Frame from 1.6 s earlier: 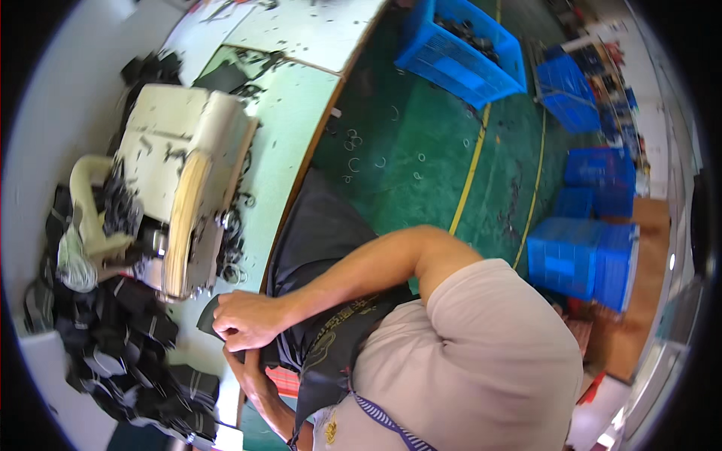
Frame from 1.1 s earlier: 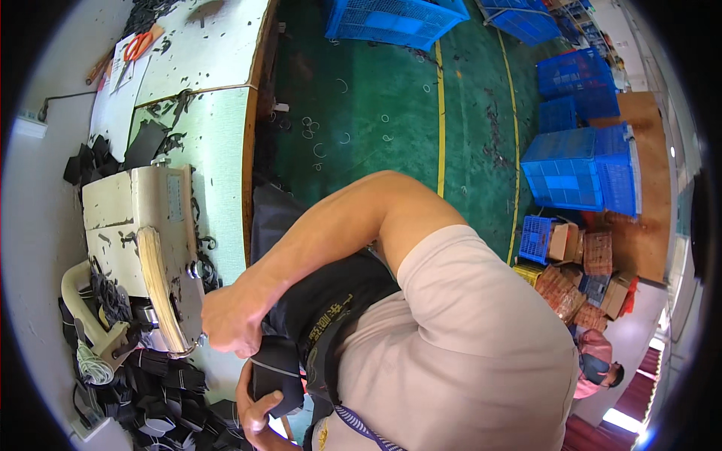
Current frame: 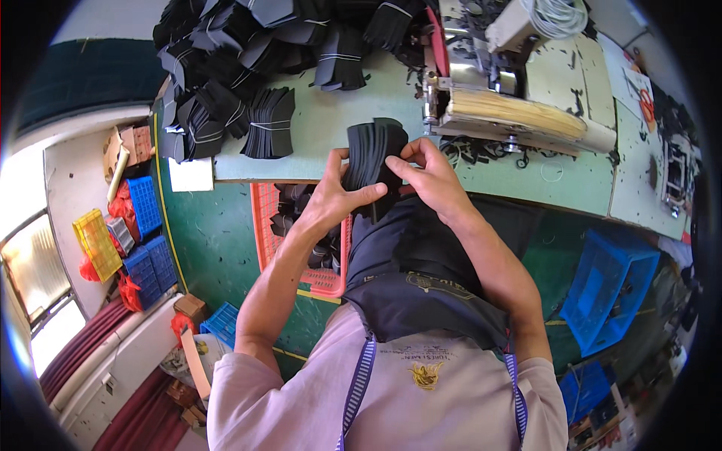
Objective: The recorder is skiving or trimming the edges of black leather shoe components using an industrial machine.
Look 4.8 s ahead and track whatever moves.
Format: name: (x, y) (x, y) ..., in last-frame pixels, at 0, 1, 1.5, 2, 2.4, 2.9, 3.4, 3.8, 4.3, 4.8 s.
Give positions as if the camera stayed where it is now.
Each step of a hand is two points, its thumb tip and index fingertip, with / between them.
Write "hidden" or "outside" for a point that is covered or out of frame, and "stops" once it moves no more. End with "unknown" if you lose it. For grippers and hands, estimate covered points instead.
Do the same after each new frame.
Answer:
stack of black leather pieces: (373, 163) (323, 175) (324, 173) (314, 178) (310, 189) (312, 174) (333, 161) (328, 164) (307, 172) (317, 168)
black leather piece: hidden (373, 135) (385, 116) (385, 116) (385, 116) (385, 116) (385, 116) (385, 116) hidden hidden
black leather piece: hidden hidden hidden (360, 172) (347, 130) (325, 120) (325, 120) (325, 120) (325, 120) hidden
left hand: (387, 189)/(352, 156) (325, 189)/(317, 163) (340, 191)/(319, 165) (331, 188)/(310, 165) (316, 200)/(303, 183) (335, 192)/(313, 165) (346, 176)/(331, 153) (345, 182)/(322, 155) (323, 184)/(305, 162) (336, 187)/(315, 162)
right hand: (384, 162)/(402, 160) (363, 133)/(387, 114) (333, 177)/(355, 163) (355, 162)/(355, 164) (344, 119)/(341, 97) (330, 176)/(345, 167) (366, 148)/(373, 148) (342, 155)/(365, 134) (351, 145)/(356, 142) (319, 174)/(349, 156)

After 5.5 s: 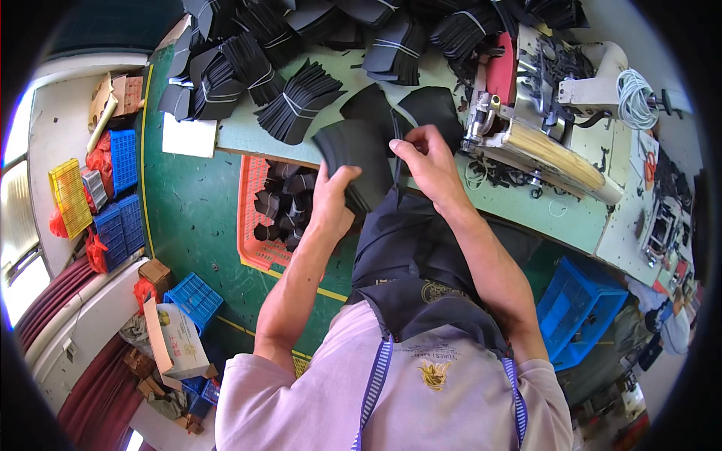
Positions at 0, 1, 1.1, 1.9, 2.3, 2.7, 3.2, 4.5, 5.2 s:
stack of black leather pieces: (354, 158) (323, 167) (318, 169) (361, 147) (328, 163) (341, 153) (360, 147) (363, 152) (343, 149)
left hand: (357, 173)/(351, 147) (337, 179)/(320, 151) (330, 180)/(315, 152) (384, 175)/(362, 144) (332, 172)/(328, 151) (343, 166)/(337, 142) (378, 173)/(362, 148) (371, 171)/(369, 148) (355, 162)/(348, 144)
right hand: (393, 145)/(406, 145) (378, 133)/(381, 135) (379, 125)/(384, 125) (366, 158)/(384, 150) (381, 133)/(384, 135) (374, 153)/(386, 143) (364, 159)/(386, 147) (370, 151)/(383, 146) (393, 142)/(403, 128)

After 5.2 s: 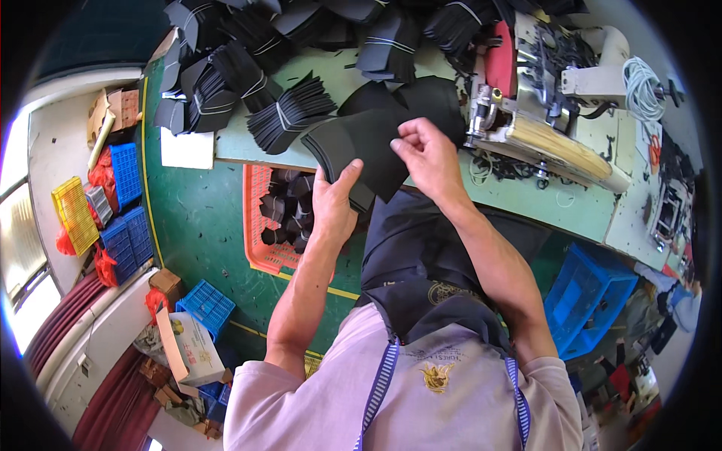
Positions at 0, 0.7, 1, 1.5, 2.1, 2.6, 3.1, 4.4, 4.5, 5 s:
stack of black leather pieces: (344, 152) (351, 157) (332, 160) (346, 158) (342, 147) (359, 156) (378, 154) (362, 111) (348, 108) (315, 110)
left hand: (357, 166)/(349, 147) (357, 164)/(362, 152) (333, 164)/(329, 146) (343, 158)/(339, 142) (360, 159)/(356, 143) (352, 157)/(353, 143) (360, 144)/(377, 136) (357, 130)/(335, 124) (317, 125)/(320, 119) (306, 105)/(316, 99)
right hand: (395, 142)/(404, 127) (375, 149)/(383, 151) (384, 120)/(396, 102) (427, 112)/(442, 104) (365, 146)/(375, 135) (384, 142)/(397, 124) (398, 150)/(406, 140) (375, 130)/(387, 118) (353, 134)/(362, 123) (332, 116)/(351, 96)

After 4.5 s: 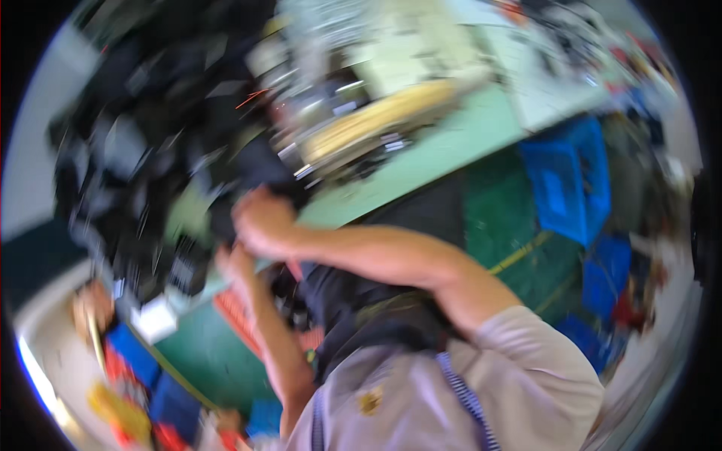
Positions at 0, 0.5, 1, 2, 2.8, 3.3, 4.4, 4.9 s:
stack of black leather pieces: (229, 216) (202, 244) (248, 228) (326, 187) (336, 158) (337, 156) (347, 149) (357, 145)
left hand: (223, 242)/(224, 235) (196, 244)/(200, 232) (191, 225)/(214, 183) (315, 154)/(311, 135) (307, 132)/(300, 125) stops
right hand: (239, 240)/(239, 226) (210, 244)/(216, 215) (256, 228)/(233, 199) (343, 192)/(337, 175) (367, 156)/(361, 142) (368, 159)/(363, 143) (380, 157)/(375, 138) (386, 157)/(381, 136)

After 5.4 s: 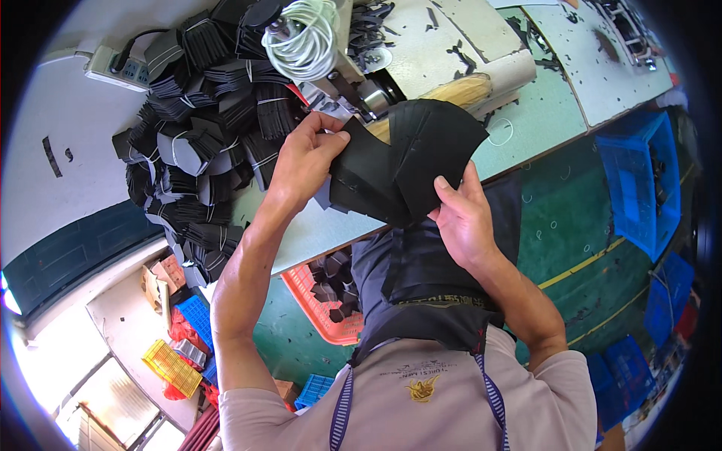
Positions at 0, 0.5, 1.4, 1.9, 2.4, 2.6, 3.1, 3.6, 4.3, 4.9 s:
stack of black leather pieces: (415, 160) (554, 184) (405, 158) (410, 149) (400, 159) (396, 228) (388, 292) (367, 174) (377, 160) (388, 148)
black leather piece: (363, 163) (487, 94) hidden hidden hidden hidden hidden hidden hidden hidden
left hand: (348, 136)/(345, 133) (437, 68)/(430, 68) (344, 143)/(340, 138) (347, 136)/(344, 125) (386, 187)/(358, 142) (380, 243)/(379, 200) (349, 280)/(340, 255) (329, 153)/(328, 153) (342, 141)/(343, 139) (351, 130)/(345, 131)
right hand: (441, 180)/(441, 149) (563, 205)/(568, 183) (426, 173)/(432, 148) (428, 169)/(430, 138) (407, 193)/(412, 151) (426, 225)/(438, 173) (404, 304)/(391, 273) (390, 181)/(396, 155) (416, 157)/(425, 139) (425, 151)/(436, 135)

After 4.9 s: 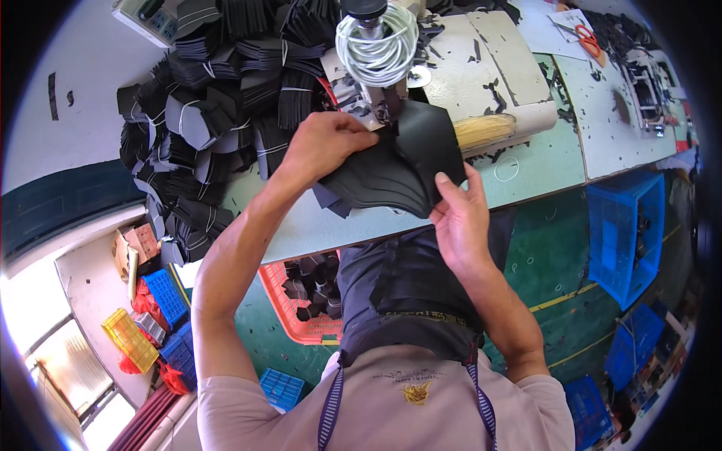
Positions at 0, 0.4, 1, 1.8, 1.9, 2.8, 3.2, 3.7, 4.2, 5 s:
stack of black leather pieces: (400, 163) (392, 164) (409, 159) (419, 151) (420, 153) (453, 146) (392, 240) (364, 241) (349, 181) (369, 168)
left hand: (367, 138)/(359, 138) (357, 146)/(354, 139) (371, 142)/(366, 136) (370, 145)/(363, 141) (368, 146)/(362, 142) (384, 158)/(382, 159) (388, 256)/(381, 217) (353, 248)/(359, 221) (355, 156)/(350, 157) (370, 137)/(359, 136)
right hand: (438, 174)/(447, 159) (434, 177)/(445, 161) (449, 173)/(458, 157) (455, 174)/(466, 158) (455, 174)/(465, 158) (465, 182)/(476, 161) (416, 252)/(434, 202) (374, 250)/(374, 215) (436, 138)/(437, 130) (455, 135)/(444, 122)

